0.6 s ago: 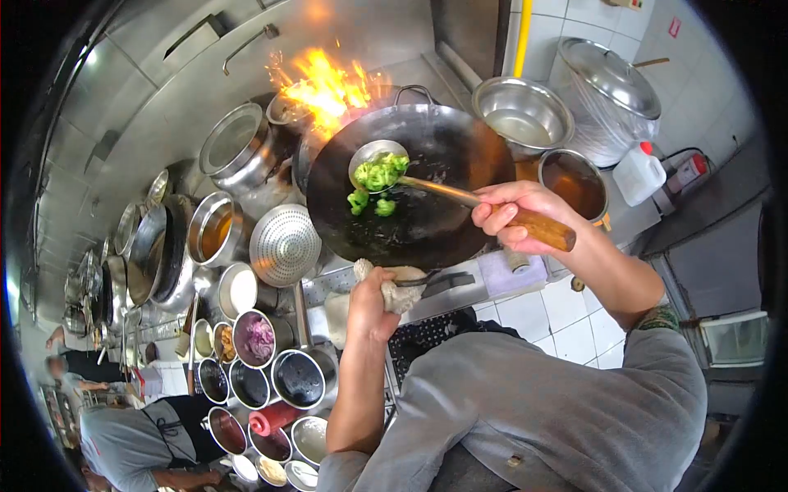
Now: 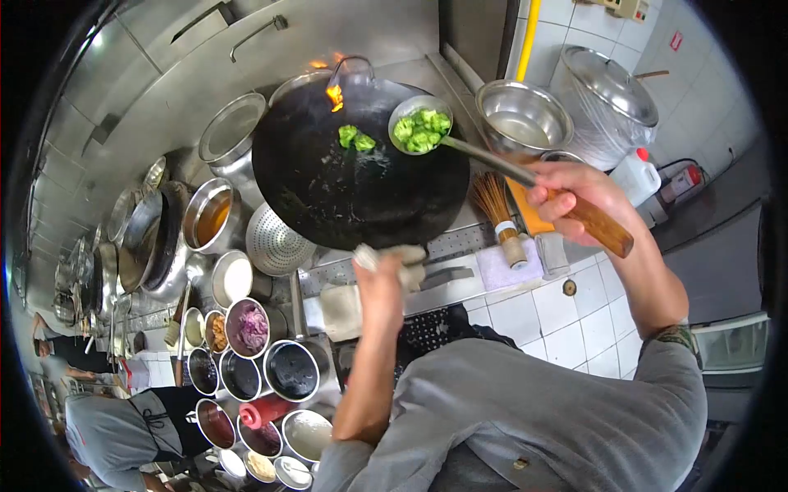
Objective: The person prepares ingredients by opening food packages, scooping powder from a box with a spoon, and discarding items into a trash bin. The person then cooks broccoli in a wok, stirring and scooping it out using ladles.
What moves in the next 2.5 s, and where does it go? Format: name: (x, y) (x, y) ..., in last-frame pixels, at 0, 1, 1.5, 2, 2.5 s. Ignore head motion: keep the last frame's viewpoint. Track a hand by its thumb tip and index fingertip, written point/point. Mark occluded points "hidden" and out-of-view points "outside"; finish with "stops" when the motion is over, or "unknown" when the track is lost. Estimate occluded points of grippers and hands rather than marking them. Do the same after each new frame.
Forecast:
metal ladle with wooden handle: (499, 162) (412, 192) outside outside outside
off-white cloth: (396, 264) (412, 252) outside outside outside
scoop of broccoli florets: (421, 129) (301, 189) hidden outside outside
left hand: (389, 255)/(387, 242) (387, 238)/(402, 230) outside outside outside
right hand: (541, 172)/(537, 174) (492, 206)/(453, 191) outside outside outside

